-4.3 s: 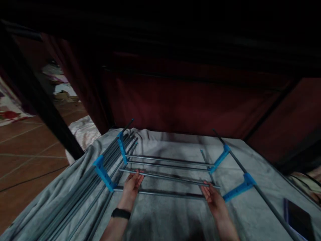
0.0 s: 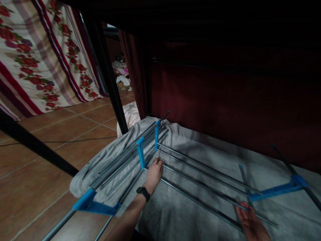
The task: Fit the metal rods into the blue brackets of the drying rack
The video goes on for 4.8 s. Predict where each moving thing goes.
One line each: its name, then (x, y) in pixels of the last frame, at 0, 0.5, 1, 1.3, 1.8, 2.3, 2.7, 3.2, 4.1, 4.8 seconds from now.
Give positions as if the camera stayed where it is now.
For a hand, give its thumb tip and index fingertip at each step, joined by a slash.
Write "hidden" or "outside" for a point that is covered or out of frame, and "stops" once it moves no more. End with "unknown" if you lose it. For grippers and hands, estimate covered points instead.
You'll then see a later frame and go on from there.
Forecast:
gray metal rod: (201, 185) (202, 184) (202, 186) (200, 184) (197, 179) (196, 179) (195, 179) (196, 180) (194, 176) (193, 178)
left hand: (159, 166)/(165, 164) (163, 167)/(167, 166) (164, 168)/(168, 168) (162, 168)/(169, 167) (165, 170)/(173, 169) (172, 170)/(174, 168) stops

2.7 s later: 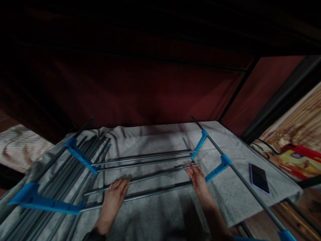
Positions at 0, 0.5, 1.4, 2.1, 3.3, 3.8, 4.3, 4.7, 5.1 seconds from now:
left hand: (128, 185)/(130, 184) (127, 185)/(130, 181) (127, 183)/(131, 179) (128, 185)/(130, 181) (124, 184)/(130, 179) (126, 184)/(132, 181) (132, 180)/(138, 175) (128, 182)/(134, 178) (118, 197)/(128, 188)
right hand: (192, 165)/(195, 168) (192, 166)/(194, 170) (191, 166)/(194, 167) (191, 165)/(196, 169) (190, 165)/(194, 165) (192, 165)/(194, 164) (188, 164)/(191, 164) (188, 164)/(190, 164) (191, 174)/(192, 173)

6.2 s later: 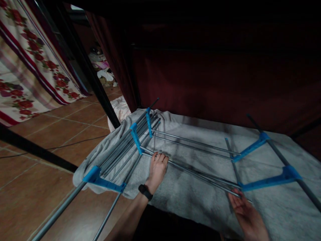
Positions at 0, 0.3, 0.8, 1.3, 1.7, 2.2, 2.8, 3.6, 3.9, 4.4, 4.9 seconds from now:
gray metal rod: (188, 171) (189, 173) (190, 172) (190, 171) (189, 167) (190, 168) (187, 170) (184, 171) (178, 163) (172, 145) (186, 151)
left hand: (164, 162)/(169, 160) (155, 160)/(160, 156) (149, 155)/(148, 151) (151, 153)/(143, 151) (158, 154)/(155, 154) (167, 159)/(165, 158) (164, 165)/(163, 163) (182, 167)/(177, 166) (190, 168)/(187, 166) (193, 169)/(189, 162) (177, 166)/(176, 159)

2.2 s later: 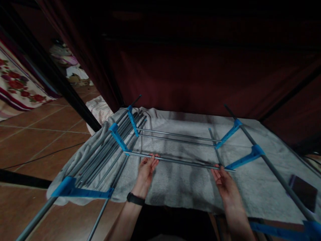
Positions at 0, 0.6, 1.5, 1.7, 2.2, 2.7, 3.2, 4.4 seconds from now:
gray metal rod: (178, 161) (175, 164) (172, 165) (166, 158) (157, 142) (171, 146) (169, 171) (171, 170)
left hand: (155, 157)/(152, 156) (153, 163)/(150, 161) (168, 162)/(165, 161) (176, 161)/(173, 160) (179, 162)/(176, 156) (164, 162)/(163, 155) (155, 179)/(161, 173) (154, 180)/(161, 172)
right hand: (220, 167)/(221, 169) (221, 168)/(221, 168) (219, 182)/(222, 180) (211, 180)/(215, 178) (188, 179)/(186, 180) (197, 188)/(196, 181) stops

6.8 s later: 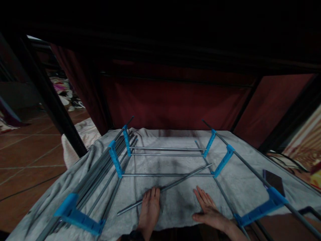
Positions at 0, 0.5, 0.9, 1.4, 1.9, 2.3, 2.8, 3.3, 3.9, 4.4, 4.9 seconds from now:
gray metal rod: (169, 187) (168, 188) (168, 188) (167, 189) (168, 189) (169, 189) (168, 181) (169, 171) (173, 165) (170, 164) (168, 163)
left hand: (151, 200)/(158, 191) (152, 201)/(160, 192) (153, 200)/(160, 193) (151, 201)/(159, 191) (151, 201)/(158, 191) (150, 201)/(158, 191) (147, 192)/(156, 184) (152, 176)/(157, 173) (148, 167)/(150, 168) (153, 165)/(156, 166) (151, 166)/(156, 165)
right hand: (196, 218)/(194, 192) (195, 217)/(195, 192) (194, 205)/(195, 191) (193, 206)/(194, 192) (193, 206)/(195, 193) (193, 206)/(194, 192) (201, 176)/(199, 176) (201, 166)/(201, 166) (204, 166)/(204, 164) (199, 164)/(199, 163) (197, 162)/(197, 161)

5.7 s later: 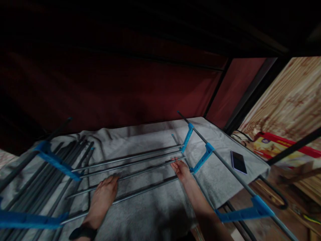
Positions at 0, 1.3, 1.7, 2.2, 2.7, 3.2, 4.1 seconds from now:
left hand: (114, 183)/(120, 179) (113, 183)/(118, 180) (113, 183)/(117, 180) (114, 183)/(117, 182) (111, 187)/(118, 182) (97, 193)/(96, 177) (103, 182)/(99, 182)
right hand: (174, 160)/(177, 160) (178, 159)/(181, 158) (177, 159)/(180, 158) (176, 159)/(179, 159) (178, 159)/(179, 159) (183, 162)/(184, 158) (184, 163)/(184, 160)

